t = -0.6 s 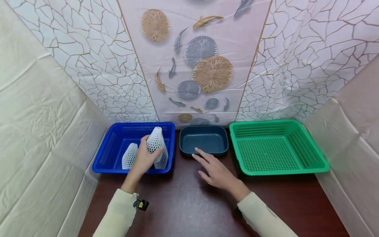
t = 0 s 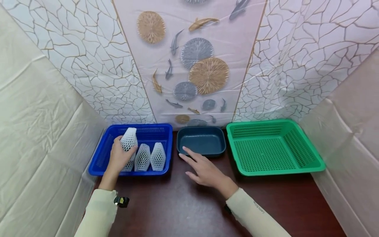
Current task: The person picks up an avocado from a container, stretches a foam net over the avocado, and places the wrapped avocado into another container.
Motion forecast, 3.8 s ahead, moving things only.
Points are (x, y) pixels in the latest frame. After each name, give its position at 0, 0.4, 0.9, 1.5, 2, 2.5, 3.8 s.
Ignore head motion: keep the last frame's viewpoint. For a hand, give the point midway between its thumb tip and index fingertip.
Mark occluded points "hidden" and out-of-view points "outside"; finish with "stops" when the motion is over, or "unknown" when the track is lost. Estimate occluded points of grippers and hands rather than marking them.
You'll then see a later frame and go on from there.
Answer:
avocado in white foam net: (128, 144) (119, 144) (112, 147) (113, 152) (114, 152) stops
left hand: (133, 140) (124, 141) (115, 147) (115, 152) (117, 152) (118, 152) (115, 149)
right hand: (187, 163) (178, 166) (173, 173) (171, 175) stops

